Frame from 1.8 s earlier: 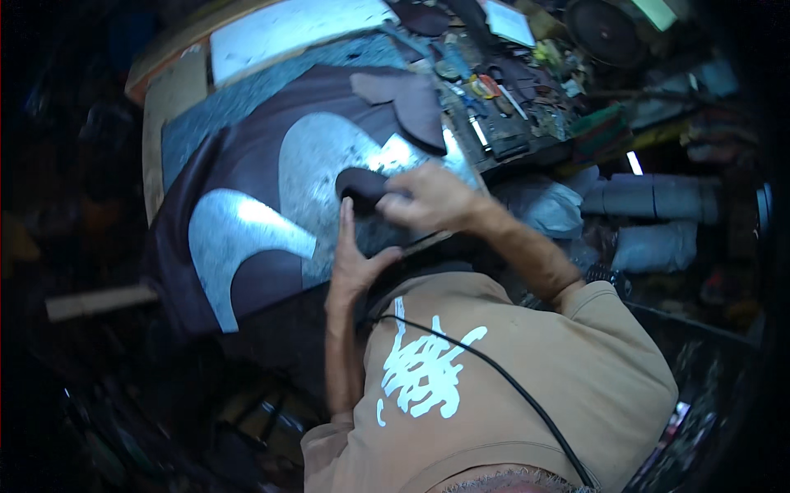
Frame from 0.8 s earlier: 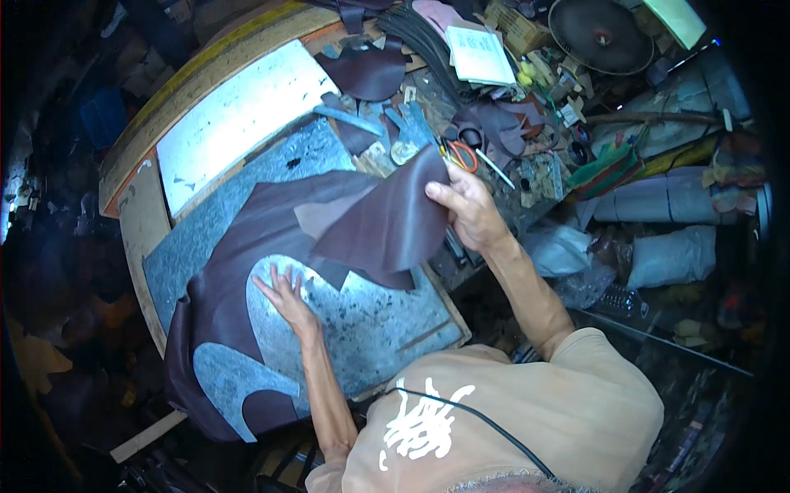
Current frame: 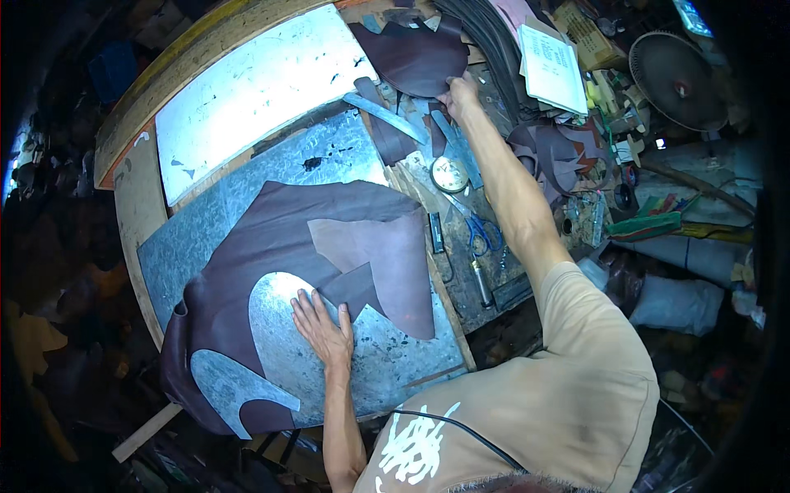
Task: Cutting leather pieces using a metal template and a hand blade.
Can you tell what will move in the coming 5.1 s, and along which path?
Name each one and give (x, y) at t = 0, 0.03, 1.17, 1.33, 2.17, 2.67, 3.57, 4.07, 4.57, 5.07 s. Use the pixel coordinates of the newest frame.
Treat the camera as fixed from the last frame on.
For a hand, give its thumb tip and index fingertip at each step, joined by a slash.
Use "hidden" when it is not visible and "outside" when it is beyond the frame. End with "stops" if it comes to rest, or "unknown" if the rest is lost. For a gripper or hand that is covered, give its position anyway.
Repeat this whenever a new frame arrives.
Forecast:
stack of cut leather pieces: (407, 59) (407, 59) (408, 57) (420, 49) (252, 357) (280, 360) (252, 369) (232, 448) outside (272, 492)
left hand: (341, 307)/(312, 292) (341, 308)/(312, 292) (342, 305)/(313, 290) (347, 297)/(319, 280) (216, 325)/(219, 309) (246, 359)/(247, 340) (210, 353)/(206, 341) (157, 423)/(147, 421) (169, 466)/(135, 442) (181, 467)/(173, 465)
right hand: (447, 73)/(449, 60) (446, 74)/(448, 61) (434, 54)/(443, 47) (443, 45)/(456, 28) (284, 334)/(241, 299) (332, 348)/(327, 329) (327, 375)/(325, 363) (302, 464)/(308, 449) outside outside

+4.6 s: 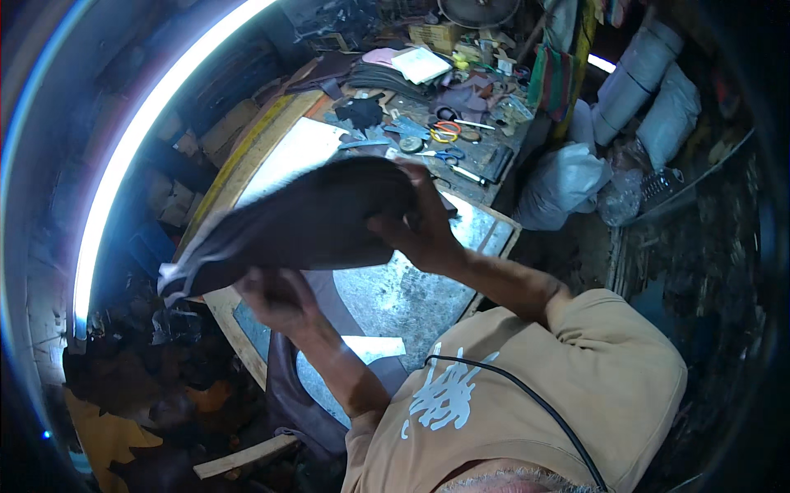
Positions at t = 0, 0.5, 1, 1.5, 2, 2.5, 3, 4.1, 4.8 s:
stack of cut leather pieces: (309, 222) (351, 272) (347, 298) (412, 296) (397, 299) (402, 315) stops
white marking pen: (475, 124) (475, 124) (475, 124) (475, 124) (475, 126) (471, 160) (436, 227) (434, 219) (435, 215)
left hand: (259, 275)/(238, 248) (270, 279)/(264, 258) (321, 276)/(307, 258) (398, 283)/(384, 279) (422, 257)/(403, 258) (426, 263)/(408, 266) (424, 255)/(402, 255) (421, 256)/(401, 254) (422, 255)/(398, 250)
right hand: (369, 217)/(378, 177) (394, 249)/(397, 208) (405, 288)/(392, 272) (454, 294)/(453, 300) (489, 128)/(489, 128) (461, 179)/(457, 177) (420, 241)/(418, 238) stops

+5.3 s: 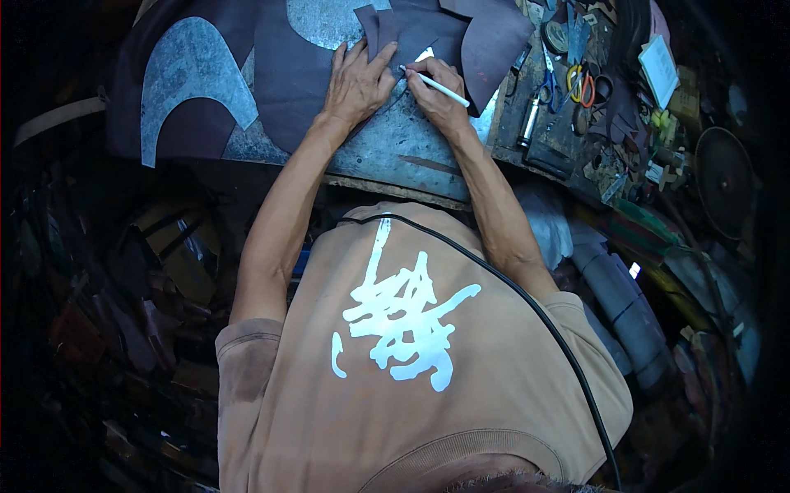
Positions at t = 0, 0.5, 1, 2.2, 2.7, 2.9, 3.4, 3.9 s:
stack of cut leather pieces: (302, 95) (301, 95) (308, 91) (381, 42) (581, 44) (646, 86) (615, 65) (677, 16)
white marking pen: (436, 86) (434, 84) (461, 96) (563, 126) stops
left hand: (389, 75)/(397, 42) (386, 70)/(390, 38) (395, 71)/(389, 28) outside (458, 19)/(457, 25) (510, 38)/outside (585, 37)/(582, 26) outside
right hand: (412, 74)/(414, 71) (411, 72)/(413, 68) (419, 89)/(421, 107) (396, 88)/(420, 58) (610, 96)/(631, 55) (668, 133)/(685, 92) (645, 118)/(646, 95) (696, 58)/(697, 44)

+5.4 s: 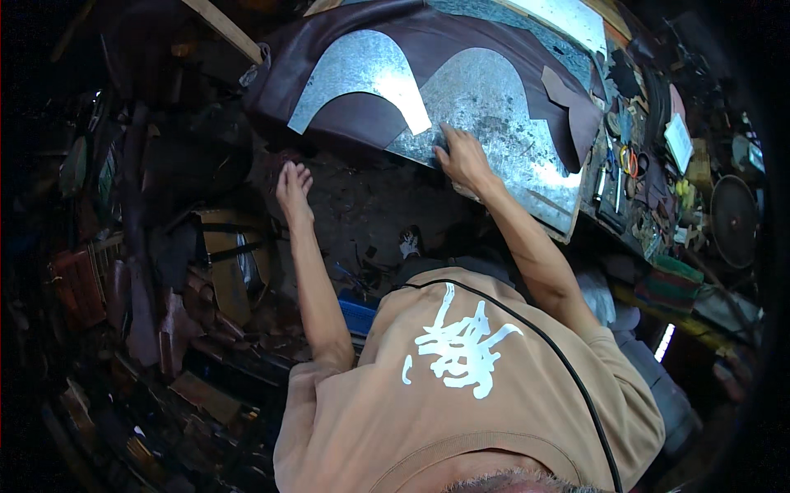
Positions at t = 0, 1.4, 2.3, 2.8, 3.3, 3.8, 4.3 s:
large dark brown leather hide: (413, 37) (443, 43) (364, 83) (380, 68) (404, 36) (439, 22) (439, 22)
curved metal template: (364, 64) (364, 67) (232, 153) (216, 104) (280, 38) (332, 27) (462, 86)
left hand: (292, 165)/(293, 161) (266, 136)/(265, 135) (200, 148)/(207, 149) (290, 64)/(271, 63) outside outside outside
right hand: (439, 149)/(444, 128) (601, 148)/(600, 140) (539, 70)/(537, 76) (510, 55)/(507, 59) outside (514, 66)/(516, 63) (489, 82)/(487, 77)

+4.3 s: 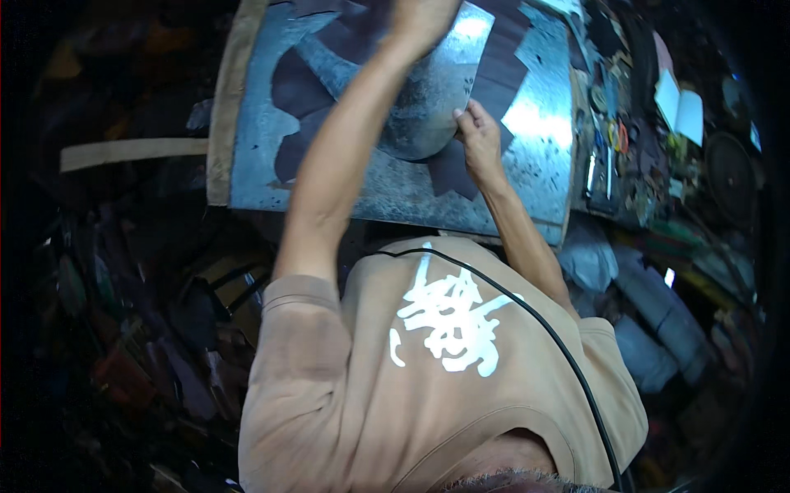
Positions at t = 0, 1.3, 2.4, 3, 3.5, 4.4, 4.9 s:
curved metal template: (426, 105) (433, 88) (423, 96) (431, 97) (426, 93) (421, 94) (420, 96)
left hand: outside (334, 129)/(324, 104) (329, 153)/(320, 134) (335, 146)/(321, 124) (333, 148)/(318, 128) (328, 151)/(310, 129) (325, 154)/(311, 136)
right hand: (458, 109)/(454, 96) (447, 194)/(465, 169) (447, 201)/(469, 180) (453, 204)/(472, 190) (454, 210)/(470, 194) (451, 210)/(467, 192) (454, 218)/(465, 197)

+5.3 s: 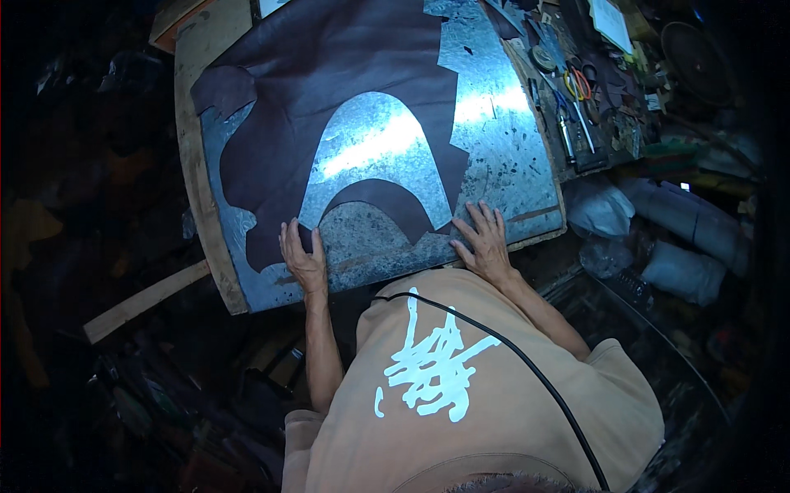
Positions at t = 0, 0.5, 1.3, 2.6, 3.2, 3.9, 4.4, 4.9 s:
large dark brown leather hide: (321, 92) (321, 92) (321, 92) (321, 92) (321, 92) (321, 92) (321, 92) (324, 111)
curved metal template: (374, 139) (380, 137) (372, 137) (384, 137) (395, 155) (398, 150) (407, 148) (410, 146)
metal-handled hand blade: (565, 138) (565, 138) (565, 128) (464, 189) (446, 205) (448, 203) (452, 199) (478, 189)
left hand: (313, 230)/(294, 220) (317, 224)/(310, 214) (342, 196)/(327, 193) (433, 1)/outside (381, 209)/(355, 173) (378, 202)/(354, 165) (385, 198)/(362, 160) (274, 222)/(254, 212)
right hand: (455, 242)/(456, 220) (463, 242)/(461, 219) (561, 131)/(565, 113) (445, 158)/(452, 151) (433, 181)/(451, 154) (435, 184)/(455, 151) (438, 177)/(460, 145) (472, 171)/(481, 150)

